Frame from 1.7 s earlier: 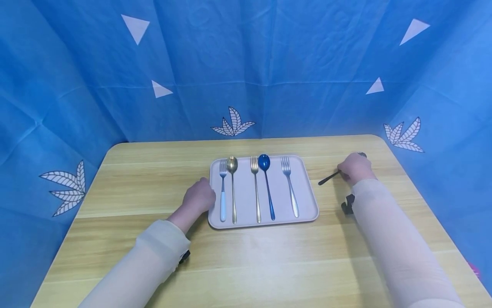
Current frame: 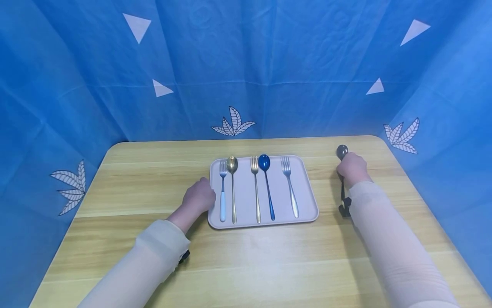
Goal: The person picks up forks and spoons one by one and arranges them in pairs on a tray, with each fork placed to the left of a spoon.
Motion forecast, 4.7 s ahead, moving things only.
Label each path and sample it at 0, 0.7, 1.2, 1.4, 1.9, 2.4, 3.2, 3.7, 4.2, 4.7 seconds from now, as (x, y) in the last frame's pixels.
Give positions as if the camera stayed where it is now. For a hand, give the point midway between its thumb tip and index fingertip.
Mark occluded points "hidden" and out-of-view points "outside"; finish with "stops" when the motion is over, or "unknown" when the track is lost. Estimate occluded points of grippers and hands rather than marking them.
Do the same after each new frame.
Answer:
black spoon: (342, 174) (341, 175) (340, 176) (339, 176) (338, 178) (335, 179) (331, 178) (325, 179) (321, 180) (317, 181)
right hand: (341, 172) (340, 173) (337, 174) (336, 174) (335, 175) (332, 176) (328, 176) (323, 177) (319, 178) (315, 179)

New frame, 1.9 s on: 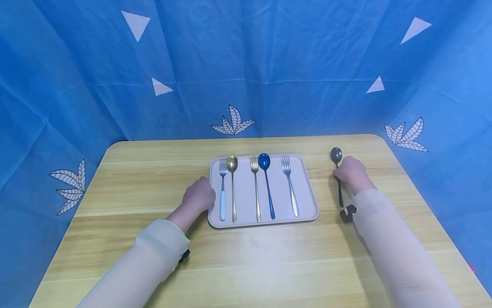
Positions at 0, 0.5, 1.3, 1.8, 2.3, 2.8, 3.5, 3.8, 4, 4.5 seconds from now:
black spoon: (339, 177) (337, 178) (332, 178) (326, 178) (322, 180) (317, 180) (311, 181) (308, 181) (306, 182) (305, 184)
right hand: (336, 175) (333, 175) (329, 176) (324, 176) (320, 177) (315, 178) (309, 179) (306, 180) (305, 181) (303, 181)

